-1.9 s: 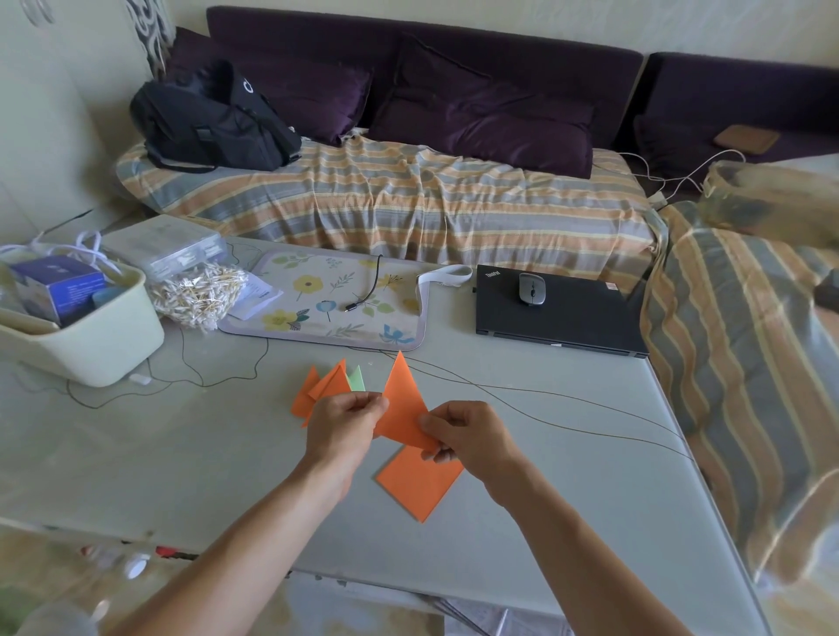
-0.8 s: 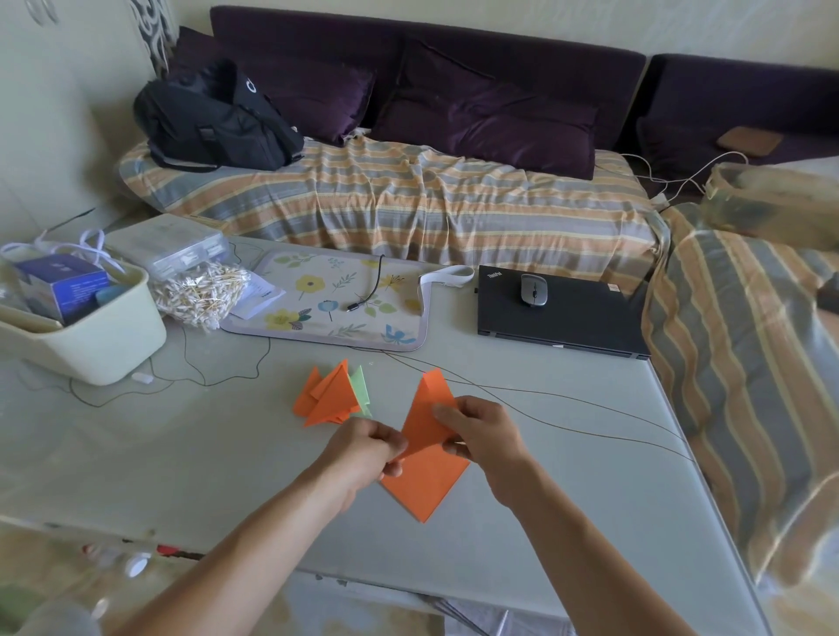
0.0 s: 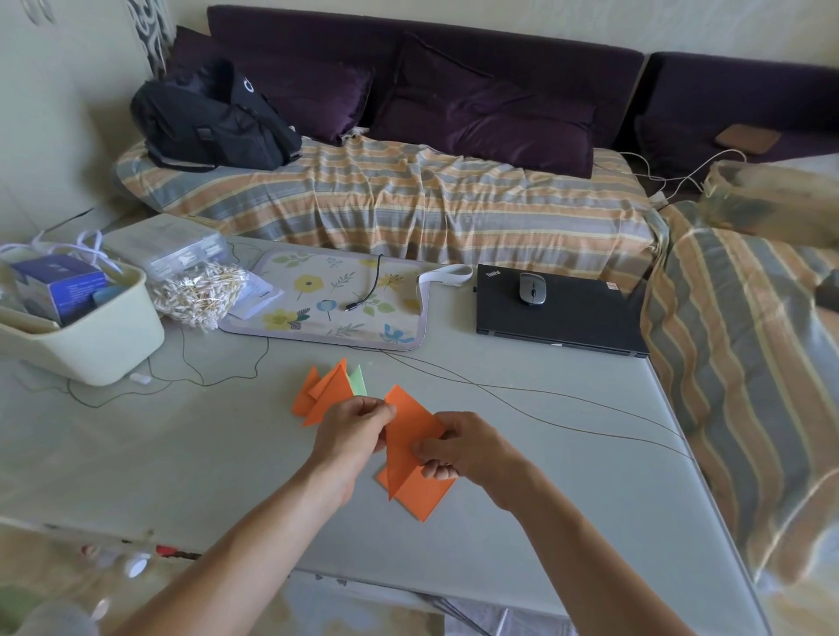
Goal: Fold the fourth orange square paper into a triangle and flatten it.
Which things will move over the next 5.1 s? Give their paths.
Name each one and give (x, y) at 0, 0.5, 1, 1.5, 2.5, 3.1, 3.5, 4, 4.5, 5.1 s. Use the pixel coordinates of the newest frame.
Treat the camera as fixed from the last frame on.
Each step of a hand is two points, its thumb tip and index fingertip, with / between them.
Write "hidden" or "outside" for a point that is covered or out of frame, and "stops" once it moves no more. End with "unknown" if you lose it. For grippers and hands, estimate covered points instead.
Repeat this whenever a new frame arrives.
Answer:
folded orange paper triangle: (408, 433) (413, 415) (415, 420) (419, 429) (429, 462) (421, 448) (416, 440) (423, 452) (425, 449) (426, 458)
left hand: (392, 407)/(393, 417) (376, 401)/(380, 403) (375, 403)/(382, 392) (390, 389)/(393, 405) (409, 419)/(412, 427) (389, 406)/(391, 419) (379, 403)/(384, 413) (390, 419)/(396, 420) (395, 418)/(398, 420) (404, 418)/(407, 420)
right hand: (417, 452)/(418, 449) (429, 421)/(424, 411) (433, 414)/(411, 398) (441, 420)/(413, 414) (419, 422)/(419, 436) (425, 420)/(426, 439) (425, 415)/(430, 434) (419, 424)/(420, 432) stops

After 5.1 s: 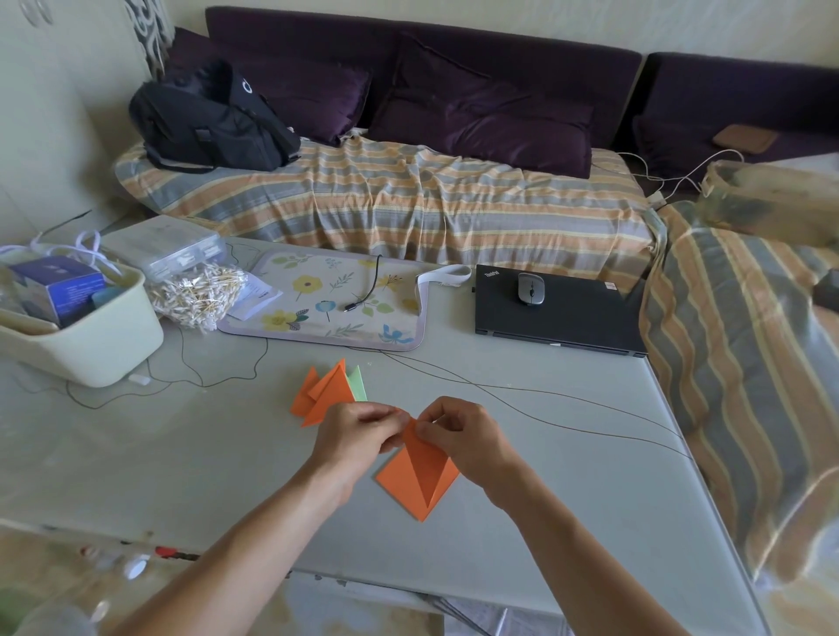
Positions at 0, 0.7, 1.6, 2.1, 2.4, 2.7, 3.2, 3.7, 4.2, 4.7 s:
folded orange paper triangle: (425, 458) (416, 446) (405, 455) (409, 452) (416, 469) (414, 472) (427, 463) (427, 465) (414, 465) (411, 459)
left hand: (403, 418)/(406, 420) (391, 404)/(395, 412) (405, 436)/(414, 433) (425, 449)/(411, 430) (401, 434)/(406, 426) (411, 430)/(412, 439) (397, 419)/(404, 438) (415, 425)/(410, 435) (409, 419)/(405, 426) (404, 415)/(395, 423)

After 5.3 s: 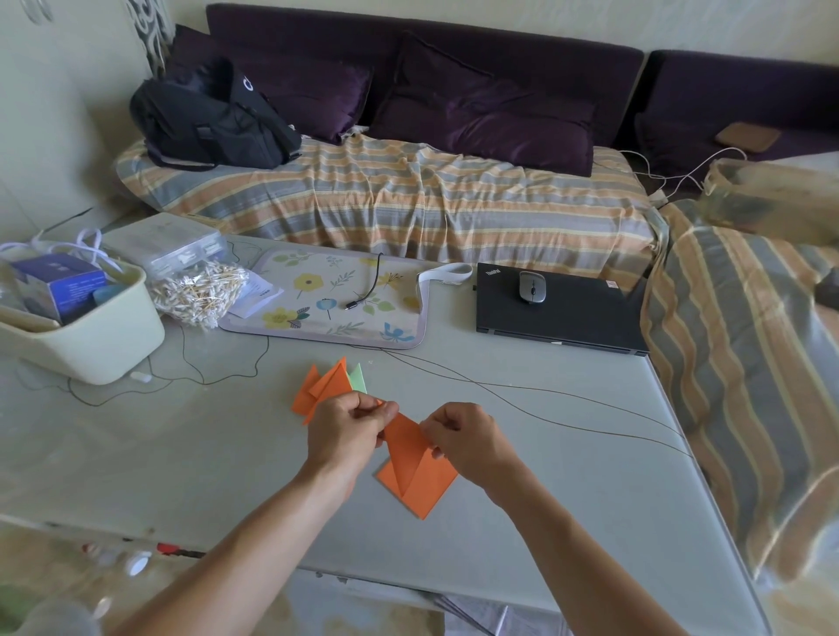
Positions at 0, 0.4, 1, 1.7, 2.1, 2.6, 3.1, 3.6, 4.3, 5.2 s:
folded orange paper triangle: (406, 447) (407, 437) (407, 473) (411, 456) (413, 453) (418, 457) (419, 451) (421, 454) (416, 454) (403, 445)
left hand: (393, 405)/(387, 412) (393, 405)/(393, 415) (411, 439)/(413, 442) (402, 432)/(403, 441) (401, 433)/(402, 441) (409, 438)/(405, 443) (394, 430)/(393, 436) (400, 436)/(397, 443) (399, 432)/(397, 439) (400, 425)/(398, 431)

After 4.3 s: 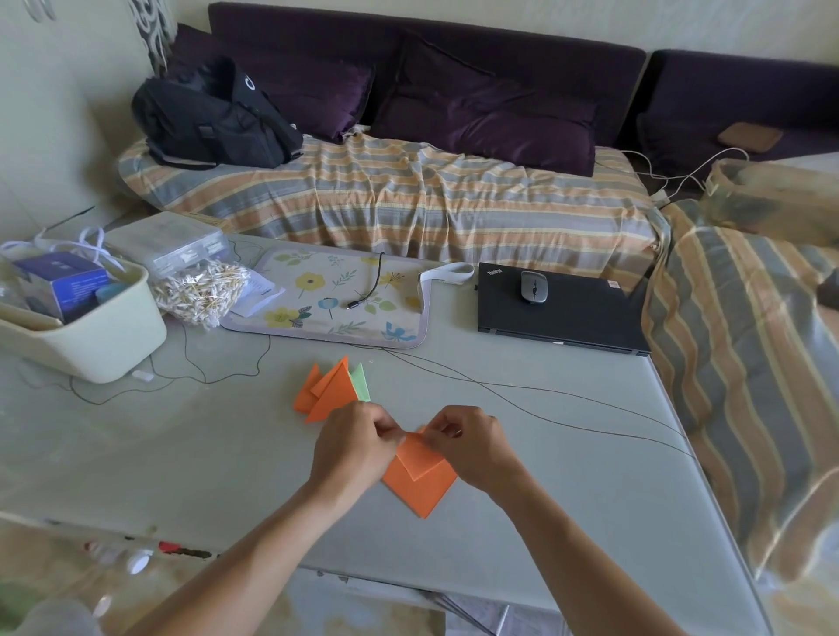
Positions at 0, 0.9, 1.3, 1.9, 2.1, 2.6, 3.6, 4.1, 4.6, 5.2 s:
folded orange paper triangle: (418, 454) (405, 444) (401, 444) (383, 410) (373, 410) (322, 396) (316, 400) stops
orange square paper: (422, 483) (422, 483) (422, 483) (422, 483) (422, 483) (422, 483) (424, 469) (424, 438) (418, 437) (425, 442)
left hand: (401, 432)/(399, 438) (402, 425)/(400, 430) (397, 428)/(395, 433) (388, 430)/(380, 428) (372, 431)/(367, 428) (345, 431)/(347, 422) (403, 488)/(399, 471) (393, 447)/(399, 454) (404, 422)/(404, 426) (396, 410)/(406, 427)
right hand: (429, 431)/(430, 438) (436, 427)/(433, 435) (440, 427)/(435, 435) (431, 429)/(429, 444) (424, 427)/(422, 440) (386, 410)/(379, 418) (429, 470)/(442, 449) (438, 423)/(450, 431) (438, 415)/(443, 431) (424, 424)/(434, 422)

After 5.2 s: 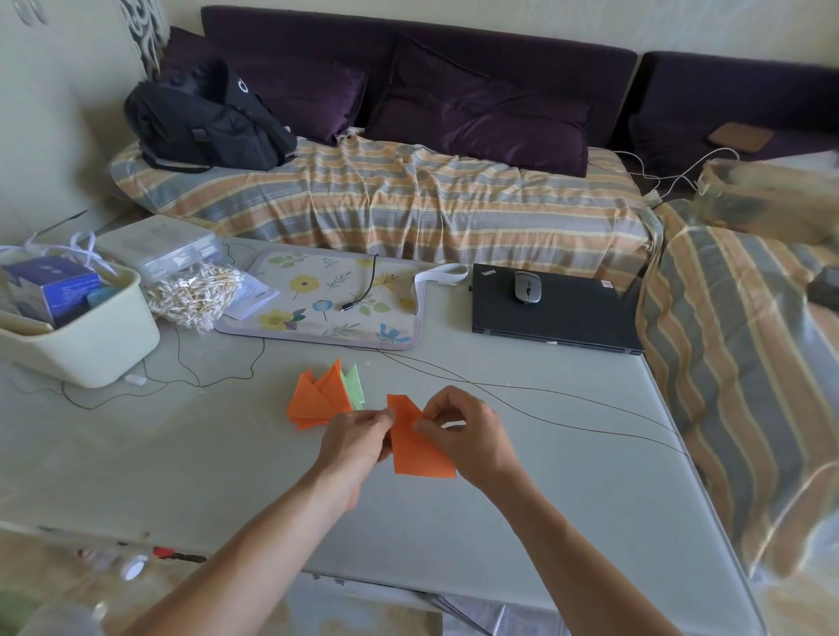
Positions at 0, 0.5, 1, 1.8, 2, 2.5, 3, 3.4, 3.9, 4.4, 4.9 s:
orange square paper: (418, 443) (396, 452) (384, 471) (380, 477) (394, 468) (405, 465) (408, 448) (414, 442) stops
left hand: (390, 411)/(400, 428) (377, 433)/(404, 421) (377, 428)/(400, 430) (379, 434)/(401, 434) (387, 427)/(411, 427) (402, 435)/(419, 425) (399, 419)/(411, 409) (404, 412)/(416, 403) (405, 418)/(424, 405) stops
right hand: (418, 425)/(428, 422) (448, 430)/(405, 412) (408, 452)/(394, 448) (402, 459)/(405, 465) (418, 440)/(417, 448) (426, 431)/(424, 438) (419, 414)/(431, 400) (418, 419)/(416, 423) (428, 401)/(426, 409) (442, 392)/(429, 405) (432, 404)/(425, 416)

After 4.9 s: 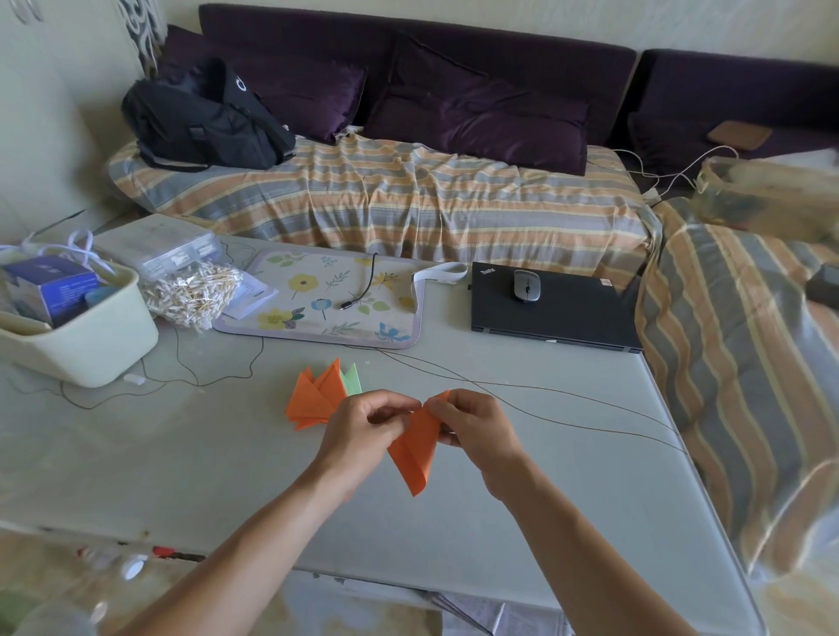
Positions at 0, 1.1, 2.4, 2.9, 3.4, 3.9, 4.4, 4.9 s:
orange square paper: (417, 445) (420, 436) (426, 431) (416, 439) (406, 430) (388, 436) (410, 459) (418, 458)
left hand: (406, 418)/(420, 405) (407, 411)/(415, 400) (406, 416)/(411, 411) (408, 419)/(411, 425) (398, 406)/(397, 414) (382, 390)/(381, 410) (407, 407)/(407, 417) (400, 399)/(399, 417)
right hand: (431, 403)/(425, 414) (416, 415)/(415, 427) (429, 399)/(430, 415) (418, 416)/(422, 430) (415, 418)/(417, 431) (413, 433)/(414, 444) (410, 423)/(412, 434) (409, 416)/(412, 430)

